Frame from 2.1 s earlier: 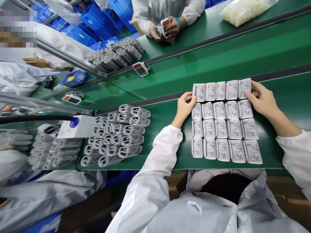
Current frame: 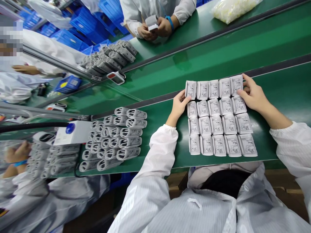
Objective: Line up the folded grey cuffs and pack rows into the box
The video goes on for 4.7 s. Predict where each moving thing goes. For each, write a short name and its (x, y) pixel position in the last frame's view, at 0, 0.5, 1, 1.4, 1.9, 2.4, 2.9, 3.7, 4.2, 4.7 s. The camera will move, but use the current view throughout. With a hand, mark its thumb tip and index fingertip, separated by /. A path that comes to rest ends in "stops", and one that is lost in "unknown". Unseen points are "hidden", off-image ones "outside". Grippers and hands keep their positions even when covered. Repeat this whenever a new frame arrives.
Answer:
left hand: (191, 96)/(190, 89) (187, 95)/(187, 86) (188, 95)/(188, 87) (190, 96)/(186, 85) (191, 97)/(185, 84) (191, 96)/(184, 83) (192, 97)/(186, 85) (193, 97)/(189, 88) stops

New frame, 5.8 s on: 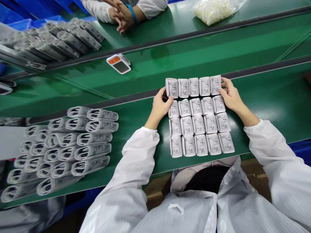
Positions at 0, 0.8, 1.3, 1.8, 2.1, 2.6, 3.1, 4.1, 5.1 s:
left hand: (174, 96)/(170, 86) (174, 95)/(170, 87) (175, 96)/(170, 87) (170, 94)/(167, 89) (166, 98)/(164, 101) (169, 102)/(167, 103) (159, 103)/(165, 104) (168, 108)/(168, 98) (180, 116)/(170, 91)
right hand: (218, 89)/(217, 78) (218, 89)/(217, 79) (218, 89)/(217, 79) (214, 91)/(217, 77) (216, 91)/(221, 92) (216, 91)/(223, 97) stops

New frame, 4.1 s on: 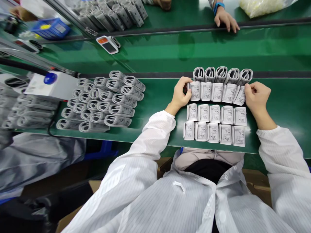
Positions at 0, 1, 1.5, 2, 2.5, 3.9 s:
left hand: (191, 91)/(192, 83) (199, 103)/(196, 77) (200, 101)/(195, 79) (200, 101)/(197, 81) stops
right hand: (243, 83)/(248, 94) (244, 83)/(248, 94) (244, 83)/(249, 95) (244, 83)/(250, 94) (245, 84)/(249, 94) (249, 86)/(249, 95)

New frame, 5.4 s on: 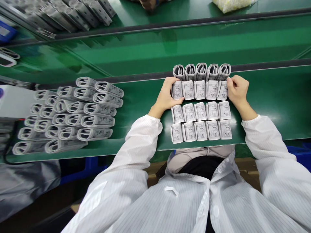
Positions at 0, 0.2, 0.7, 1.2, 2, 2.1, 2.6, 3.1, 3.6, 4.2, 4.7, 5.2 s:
row of five folded grey cuffs: (200, 89) (200, 89) (200, 90) (200, 89) (198, 83) stops
row of four folded grey cuffs: (200, 111) (200, 111) (200, 111) (200, 111) (200, 111) (201, 112) (199, 103) (199, 104) (199, 103) stops
single folded grey cuff: (189, 113) (189, 113) (189, 113) (189, 113) (189, 113) (189, 113) (188, 104) (187, 104) (188, 105) (187, 104) (187, 103) (186, 102)
left hand: (186, 101)/(179, 81) (186, 101)/(179, 81) (186, 101)/(179, 81) (186, 101)/(179, 81) (174, 101)/(171, 103) (177, 107)/(174, 108) (173, 99)/(173, 102) (170, 97)/(170, 101) (168, 100)/(168, 96) (169, 99)/(170, 96) (172, 97)/(172, 96) (173, 102)/(169, 99)
right hand: (228, 78)/(231, 87) (228, 78)/(230, 87) (233, 79)/(229, 87) (232, 79)/(228, 86) (225, 95)/(230, 98) (219, 102)/(227, 103) (222, 91)/(232, 98) (223, 91)/(233, 98) (225, 92)/(233, 97) (224, 90)/(230, 98) (223, 91)/(233, 98) (225, 93)/(232, 98)

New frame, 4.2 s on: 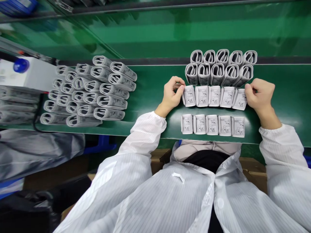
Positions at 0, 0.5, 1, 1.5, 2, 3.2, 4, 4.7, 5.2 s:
row of four folded grey cuffs: (214, 96) (214, 95) (214, 94) (222, 94) (235, 96) (228, 90) (219, 93) stops
single folded grey cuff: (202, 96) (202, 95) (201, 93) (207, 92) (217, 96) (134, 67) (137, 70) stops
left hand: (183, 88)/(183, 85) (186, 86)/(186, 86) (187, 92)/(183, 88) (196, 98)/(191, 93) (192, 86)/(183, 78) (160, 75)/(153, 68) (202, 99)/(202, 81) (197, 97)/(196, 84) (197, 98)/(195, 85)
right hand: (243, 84)/(248, 95) (242, 85)/(252, 94) (244, 88)/(251, 95) (202, 99)/(205, 86) (214, 101)/(217, 84) (231, 95)/(234, 82) (236, 93)/(234, 81) (243, 86)/(236, 88) (245, 86)/(237, 87)

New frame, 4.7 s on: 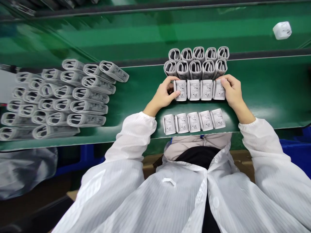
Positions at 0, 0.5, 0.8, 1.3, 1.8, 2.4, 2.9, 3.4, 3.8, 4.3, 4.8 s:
row of four folded grey cuffs: (200, 90) (200, 89) (200, 90) (200, 90) (200, 90) (197, 84) (196, 81) stops
row of five folded grey cuffs: (194, 122) (194, 122) (194, 122) (194, 122) (194, 122) (194, 122) (192, 121) (195, 101) (197, 106) stops
left hand: (180, 93)/(179, 82) (180, 94)/(178, 83) (182, 95)/(179, 84) (182, 95)/(179, 83) (183, 94)/(179, 83) (179, 93)/(173, 81) (170, 120)/(167, 116) (174, 98)/(172, 100) (174, 104)/(175, 104) (171, 102)/(175, 105) (169, 103)/(174, 105)
right hand: (221, 79)/(217, 82) (222, 78)/(217, 81) (219, 80)/(216, 83) (223, 77)/(216, 83) (222, 77)/(216, 83) (219, 87)/(217, 83) (214, 115)/(221, 113) (221, 95)/(229, 97) (219, 96)/(229, 98) stops

